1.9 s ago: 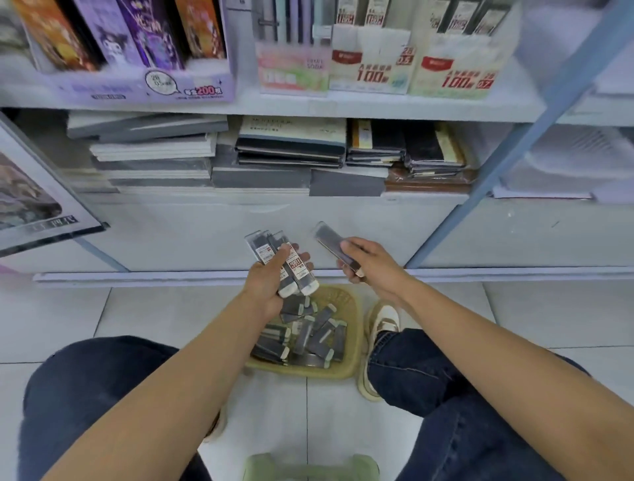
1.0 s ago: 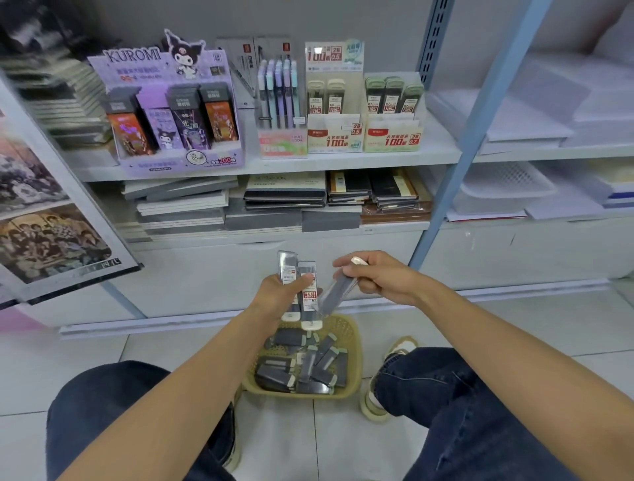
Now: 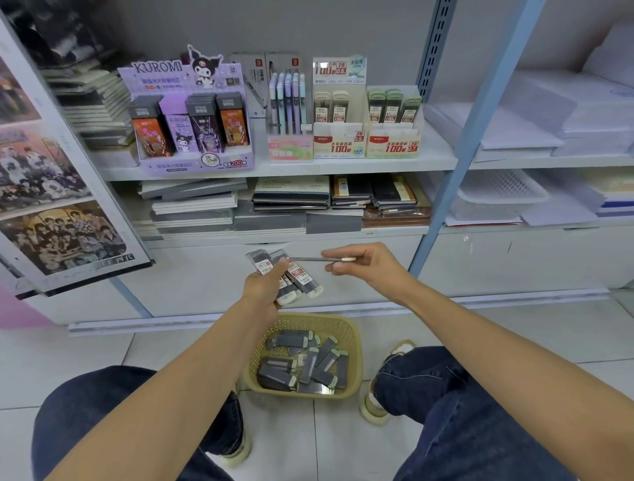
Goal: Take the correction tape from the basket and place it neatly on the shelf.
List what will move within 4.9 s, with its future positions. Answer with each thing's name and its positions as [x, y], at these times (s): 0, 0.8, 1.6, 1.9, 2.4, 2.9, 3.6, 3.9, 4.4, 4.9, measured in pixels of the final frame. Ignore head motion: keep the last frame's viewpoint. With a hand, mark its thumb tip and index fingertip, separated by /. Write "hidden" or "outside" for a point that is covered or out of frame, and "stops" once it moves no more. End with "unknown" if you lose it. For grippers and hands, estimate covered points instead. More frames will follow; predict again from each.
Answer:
grey case with white cap: [319, 260] [318, 235] [343, 138] [381, 75] [360, 95] [357, 93] [356, 111] stops
grey case with white cap: [299, 275] [292, 231] [289, 157] [294, 138] [298, 135] [297, 134] [306, 131] [316, 123] [330, 141] [327, 84]
grey case with green cap: [270, 273] [269, 241] [282, 152] [288, 133] [290, 129] [287, 128] [290, 127] [285, 120] [295, 119] [280, 119]
left hand: [289, 260]/[290, 268] [295, 229]/[293, 230] [312, 139]/[307, 141] [305, 120]/[311, 125] [303, 119]/[308, 121] [303, 117]/[306, 119] [313, 131]/[305, 124] [314, 125]/[305, 116] [320, 117]/[317, 120] [287, 122]/[289, 116]
right hand: [334, 268]/[324, 253] [331, 249]/[326, 243] [357, 128]/[349, 130] [391, 59]/[387, 53] [363, 81]/[362, 72] [359, 81]/[358, 71] [348, 72]/[345, 63] [330, 113]/[326, 106] [324, 125]/[312, 95] [330, 77]/[333, 64]

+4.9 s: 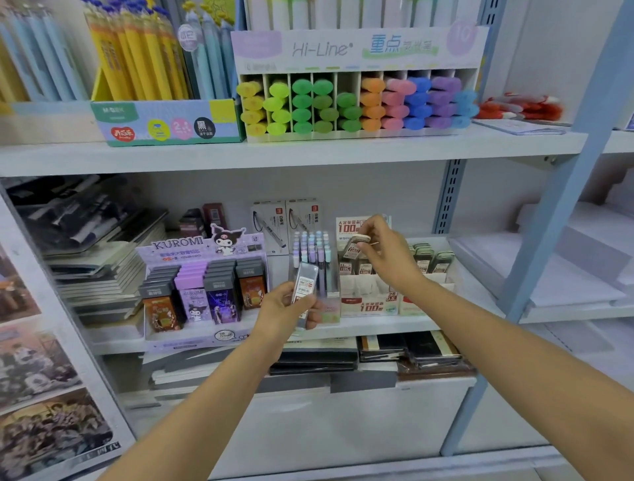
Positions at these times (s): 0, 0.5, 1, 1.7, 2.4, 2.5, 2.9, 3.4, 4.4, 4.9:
grey case with white cap: [354, 248] [349, 262] [347, 266] [347, 266] [347, 266] [347, 266] [347, 266] [347, 266] hidden hidden
grey case with green cap: [304, 289] [311, 292] [343, 283] [456, 269] [446, 259] [444, 259] [440, 261] [440, 261] hidden hidden
left hand: [313, 298]/[315, 289] [321, 311]/[318, 293] [346, 296]/[331, 280] [420, 320]/[423, 287] [411, 325]/[425, 283] [411, 325]/[425, 282] [407, 325]/[424, 282] [319, 443]/[331, 419] outside outside
right hand: [357, 244]/[361, 234] [355, 256]/[352, 251] [375, 285]/[377, 277] [472, 256]/[469, 250] [452, 251]/[449, 241] [451, 250]/[451, 242] [447, 265]/[446, 240] [352, 404]/[341, 396] outside outside

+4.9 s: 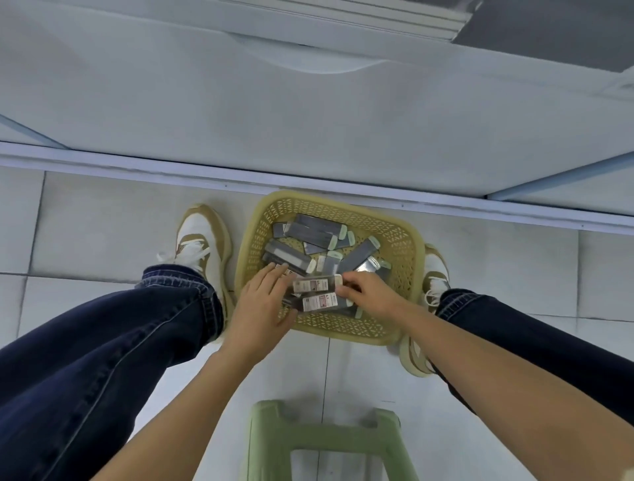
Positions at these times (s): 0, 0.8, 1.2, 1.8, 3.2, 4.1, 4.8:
grey case with white cap: [317, 285] [284, 302] [284, 303] [298, 268] hidden hidden hidden
grey case with green cap: [325, 301] [297, 308] [295, 310] [310, 273] hidden hidden hidden
pair of grey cases with green caps: hidden [345, 295] [338, 304] [360, 287] hidden hidden hidden
left hand: [296, 309]/[293, 273] [296, 312]/[299, 315] [295, 312]/[298, 317] [317, 279]/[313, 299] unknown
right hand: [337, 288]/[341, 295] [338, 316]/[344, 280] [343, 316]/[352, 298] [363, 307]/[362, 287] unknown

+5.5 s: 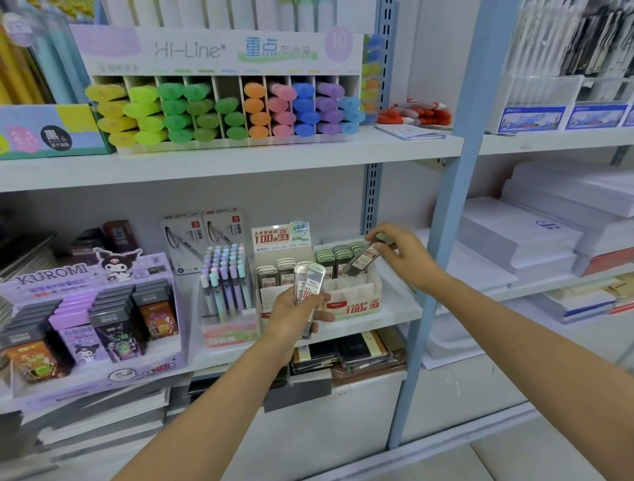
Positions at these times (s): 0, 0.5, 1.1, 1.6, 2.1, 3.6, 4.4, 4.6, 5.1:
grey case with white cap: [301, 286] [276, 292] [299, 297] [296, 301] [288, 308] [271, 276] hidden hidden hidden
grey case with green cap: [312, 291] [292, 296] [331, 277] [338, 273] [332, 277] hidden hidden hidden hidden
pair of grey cases with green caps: [368, 256] [334, 277] hidden hidden hidden hidden hidden hidden hidden
left hand: [322, 295]/[324, 292] [302, 299]/[299, 292] [317, 292]/[320, 292] [305, 300]/[306, 292] [294, 310]/[293, 304] [257, 342]/[270, 297] outside outside outside
right hand: [375, 244]/[367, 240] [334, 269]/[326, 263] [341, 260]/[336, 255] [344, 265]/[339, 257] [339, 266]/[334, 253] [274, 264]/[272, 257] outside outside outside

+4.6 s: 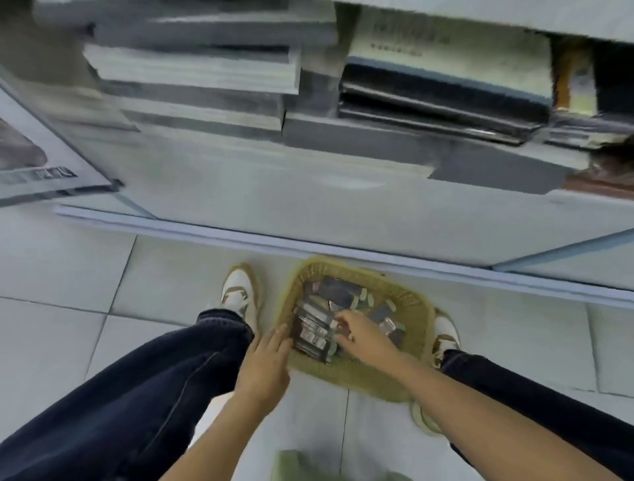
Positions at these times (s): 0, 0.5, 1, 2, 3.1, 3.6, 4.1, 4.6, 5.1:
grey case with green cap: hidden hidden [326, 336] [399, 314] outside hidden hidden outside hidden
grey case with green cap: hidden hidden [326, 355] [366, 305] hidden hidden outside hidden hidden
left hand: [284, 356]/[295, 323] [274, 381]/[290, 343] [283, 373]/[291, 342] [414, 342]/[398, 328] unknown
right hand: [332, 332]/[334, 316] [313, 356]/[324, 336] [336, 348]/[337, 335] [425, 312]/[423, 295] unknown

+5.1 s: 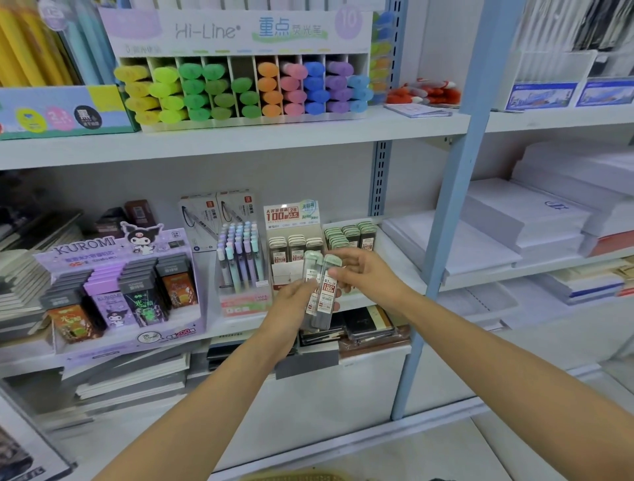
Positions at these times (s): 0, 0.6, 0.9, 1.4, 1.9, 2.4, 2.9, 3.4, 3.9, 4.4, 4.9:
grey case with green cap: [327, 292] [376, 231] [364, 237] [361, 241] [359, 248] [357, 254] [357, 254] [357, 254] hidden hidden hidden
grey case with green cap: [311, 282] [320, 273] [320, 272] [323, 270] [345, 269] [391, 226] [375, 249] [370, 257] hidden hidden hidden
left hand: [314, 277]/[331, 280] [320, 267]/[332, 271] [324, 271]/[330, 264] [330, 273]/[331, 262] [353, 272]/[351, 264] [353, 299]/[353, 262] [347, 298]/[352, 264] [308, 339]/[317, 322] outside outside outside
right hand: [328, 272]/[322, 255] [387, 216]/[381, 208] [370, 225]/[363, 217] [362, 231]/[356, 224] [354, 243]/[349, 232] [404, 213]/[401, 210] [380, 243]/[376, 235] [351, 290]/[343, 277] outside outside outside

